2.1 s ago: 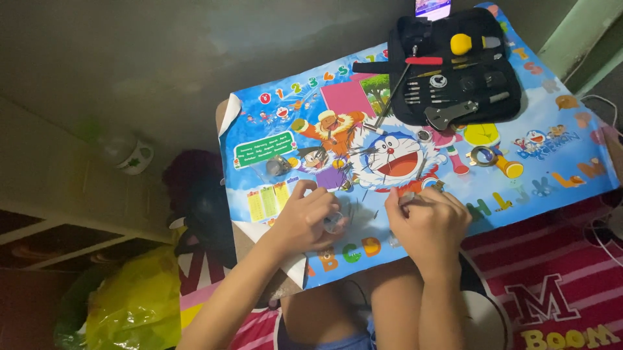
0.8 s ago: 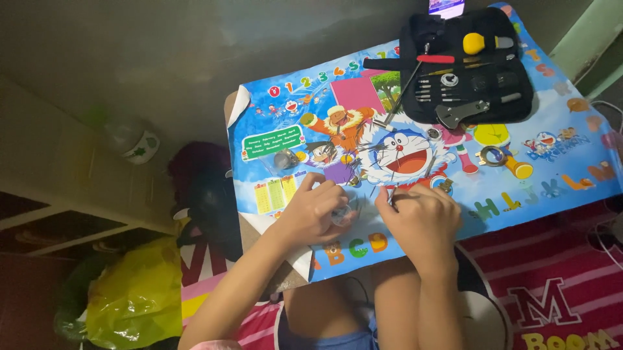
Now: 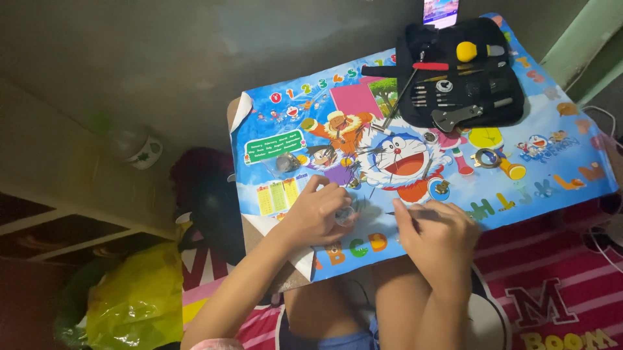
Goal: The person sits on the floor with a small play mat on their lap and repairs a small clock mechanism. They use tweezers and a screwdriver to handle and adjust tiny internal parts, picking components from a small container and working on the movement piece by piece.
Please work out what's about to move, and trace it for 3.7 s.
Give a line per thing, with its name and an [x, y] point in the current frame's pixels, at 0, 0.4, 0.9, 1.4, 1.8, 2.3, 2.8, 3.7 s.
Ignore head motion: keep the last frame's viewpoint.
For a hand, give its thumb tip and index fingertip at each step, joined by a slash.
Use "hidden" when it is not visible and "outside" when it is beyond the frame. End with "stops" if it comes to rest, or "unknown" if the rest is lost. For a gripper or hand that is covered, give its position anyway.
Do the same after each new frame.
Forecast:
metal tweezers: [419, 215] [445, 238] [442, 236] [437, 235] [366, 219] [415, 220] [401, 212] [389, 229]
left hand: [356, 217]/[349, 206] [354, 218]/[350, 206] [353, 220]/[348, 208] [360, 221]/[348, 207] [355, 219]/[349, 215] [346, 201]/[342, 210] [349, 202]/[348, 207] [349, 210]/[347, 208]
right hand: [399, 200]/[418, 235] [425, 218]/[443, 251] [422, 220]/[440, 248] [405, 212]/[418, 248] [349, 204]/[370, 230] [385, 215]/[402, 226] [383, 207]/[408, 228] [360, 220]/[378, 230]

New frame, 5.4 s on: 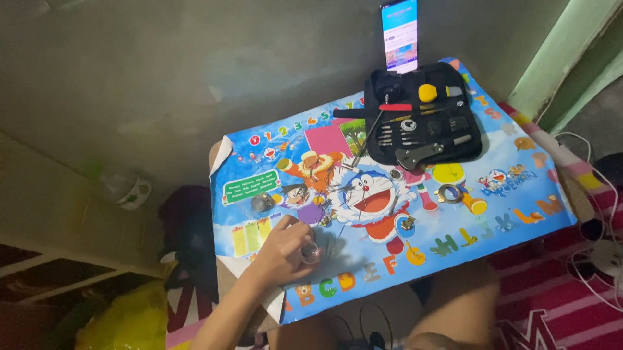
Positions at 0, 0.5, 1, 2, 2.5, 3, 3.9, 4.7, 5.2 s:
metal tweezers: hidden hidden hidden [305, 229] [332, 226] [328, 233] [330, 222] [327, 224] [335, 211]
small clear plastic bag: [311, 253] [310, 255] [307, 259] [279, 234] [276, 237] [274, 237] [279, 237] stops
left hand: [320, 253]/[312, 243] [323, 257]/[309, 247] [320, 262]/[309, 252] [294, 244]/[276, 228] [289, 245]/[278, 224] [285, 246]/[267, 220] [291, 243]/[273, 220] stops

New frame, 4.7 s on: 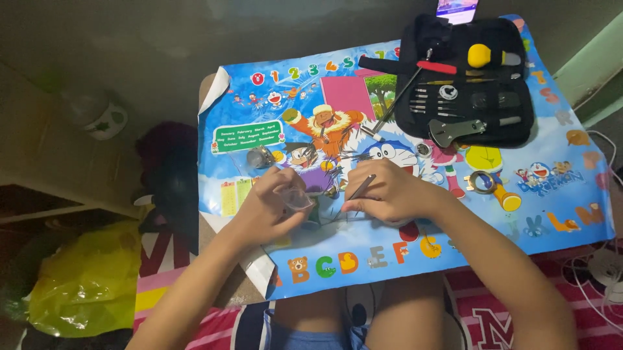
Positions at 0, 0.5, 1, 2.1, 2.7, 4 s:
metal tweezers: [356, 192] [371, 179] [377, 173] [329, 212] [336, 210] [365, 191]
small clear plastic bag: [295, 199] [298, 200] [303, 204] [309, 212] [311, 210] [305, 221]
left hand: [307, 213]/[291, 181] [309, 208]/[294, 180] [317, 218]/[305, 195] [320, 214]/[316, 208] [323, 211]/[314, 207] [322, 228]/[318, 213]
right hand: [340, 200]/[349, 208] [354, 182]/[363, 196] [356, 179]/[365, 199] [315, 201]/[332, 220] [319, 208]/[330, 212] [347, 191]/[358, 204]

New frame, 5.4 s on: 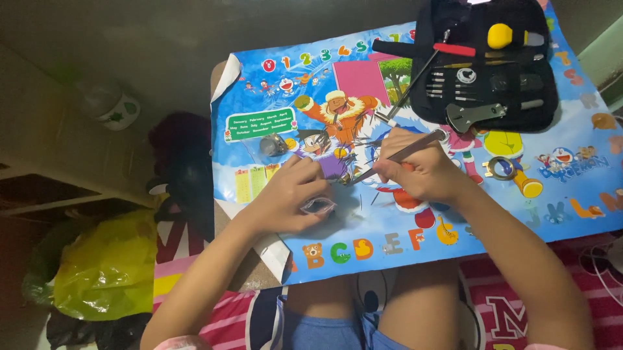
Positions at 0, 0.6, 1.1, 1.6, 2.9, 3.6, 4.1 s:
metal tweezers: [397, 156] [377, 201] [376, 215] [391, 187] [382, 183] [361, 210] [352, 215]
left hand: [334, 213]/[329, 198] [340, 214]/[329, 198] [340, 206]/[332, 192] [334, 207]/[326, 194] [332, 204]/[322, 187] [337, 201]/[330, 192] [338, 199]/[329, 198]
right hand: [372, 160]/[388, 183] [354, 202]/[390, 206] [352, 216]/[383, 218] [362, 189]/[390, 205] [350, 180]/[370, 203] [332, 204]/[361, 211] [328, 207]/[354, 213]

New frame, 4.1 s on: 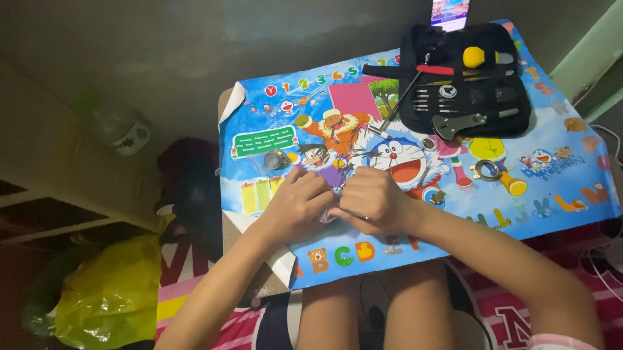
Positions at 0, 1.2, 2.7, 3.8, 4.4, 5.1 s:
metal tweezers: [352, 213] [410, 155] [372, 167] [373, 170] [372, 166] [370, 165]
small clear plastic bag: [328, 214] [320, 203] [323, 207] [322, 204] [319, 198] [316, 195]
left hand: [339, 203]/[331, 202] [331, 193]/[322, 193] [335, 197]/[325, 196] [337, 199]/[325, 194] [333, 193]/[325, 189] [331, 192]/[324, 186]
right hand: [330, 206]/[354, 212] [386, 149]/[415, 166] [355, 162]/[382, 176] [352, 168]/[383, 178] [353, 163]/[385, 180] [354, 163]/[382, 179]

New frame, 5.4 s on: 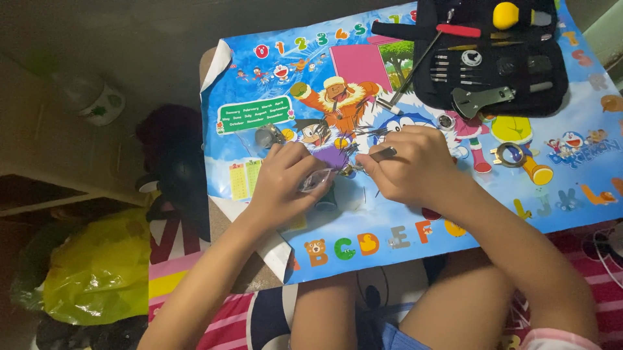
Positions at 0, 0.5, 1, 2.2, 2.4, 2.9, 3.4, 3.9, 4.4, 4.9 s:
metal tweezers: [378, 156] [375, 154] [404, 146] [379, 188] [378, 192] [374, 201] [383, 215] [359, 223] [347, 228] [345, 234]
small clear plastic bag: [315, 181] [315, 181] [316, 182] [319, 198] [320, 199] [322, 206] [319, 213] [321, 218] stops
left hand: [334, 177]/[326, 169] [333, 177]/[325, 170] [332, 180]/[324, 172] [339, 199]/[325, 186] [338, 199]/[327, 185] [343, 201]/[329, 193] [340, 219]/[325, 208] [341, 225]/[327, 216] [342, 227]/[322, 220] [342, 220]/[327, 216]
right hand: [359, 149]/[389, 166] [360, 148]/[390, 169] [384, 134]/[399, 174] [358, 184]/[385, 202] [354, 191]/[383, 205] [348, 201]/[380, 207] [351, 230]/[383, 220] [331, 223]/[362, 219] [326, 227]/[355, 221] [331, 231]/[363, 221]

